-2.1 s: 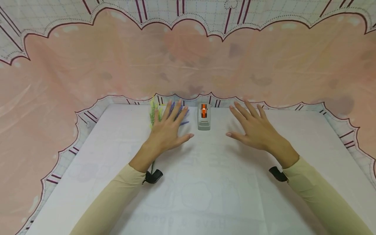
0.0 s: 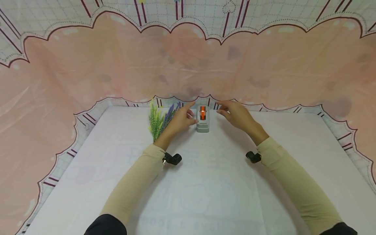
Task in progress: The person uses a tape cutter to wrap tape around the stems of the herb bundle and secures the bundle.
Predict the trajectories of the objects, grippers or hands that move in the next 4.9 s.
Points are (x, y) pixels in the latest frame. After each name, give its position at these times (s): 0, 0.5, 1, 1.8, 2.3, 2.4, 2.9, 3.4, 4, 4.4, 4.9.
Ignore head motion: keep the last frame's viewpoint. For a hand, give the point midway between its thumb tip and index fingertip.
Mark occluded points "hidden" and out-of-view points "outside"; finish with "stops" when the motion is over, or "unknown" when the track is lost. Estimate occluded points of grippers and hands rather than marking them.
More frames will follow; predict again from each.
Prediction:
strip of clear tape: hidden hidden hidden hidden hidden hidden (203, 115) (204, 119) (203, 123) (203, 125) (203, 127)
left hand: (193, 111) (200, 112) stops
right hand: (212, 108) (204, 109) (195, 113) (197, 115) (196, 113) (198, 110) (197, 113) (201, 118) (201, 125) (201, 128) (201, 131)

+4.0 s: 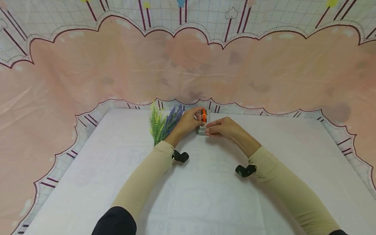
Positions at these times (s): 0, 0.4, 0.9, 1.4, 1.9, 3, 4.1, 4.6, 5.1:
strip of clear tape: (204, 125) (204, 127) (204, 129) (204, 130) (204, 131) (204, 134) (204, 140) stops
right hand: (203, 128) (202, 131) (202, 134) (201, 136) (201, 137) (200, 140) (200, 147) stops

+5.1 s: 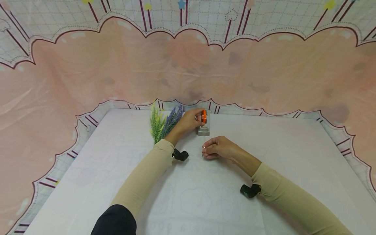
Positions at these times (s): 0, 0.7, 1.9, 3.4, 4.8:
left hand: (201, 115) (201, 116) (188, 114) (153, 151) (154, 157)

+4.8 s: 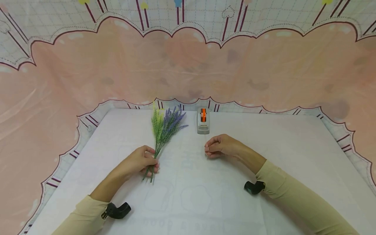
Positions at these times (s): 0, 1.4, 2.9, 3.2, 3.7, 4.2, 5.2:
green and purple herb bundle: (163, 135) (178, 127) (228, 125) (228, 127) (230, 131) (232, 133) (235, 131)
left hand: (154, 156) (166, 162) (196, 140) (198, 141) (200, 143) stops

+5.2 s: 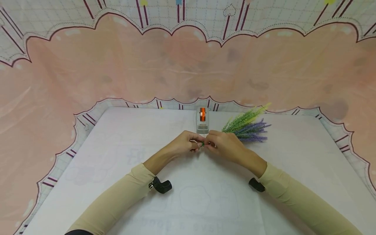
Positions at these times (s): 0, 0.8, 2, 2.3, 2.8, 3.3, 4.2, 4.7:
green and purple herb bundle: (234, 131) (238, 134) (242, 134) (245, 134) (247, 136) (248, 138) (246, 136) (247, 135)

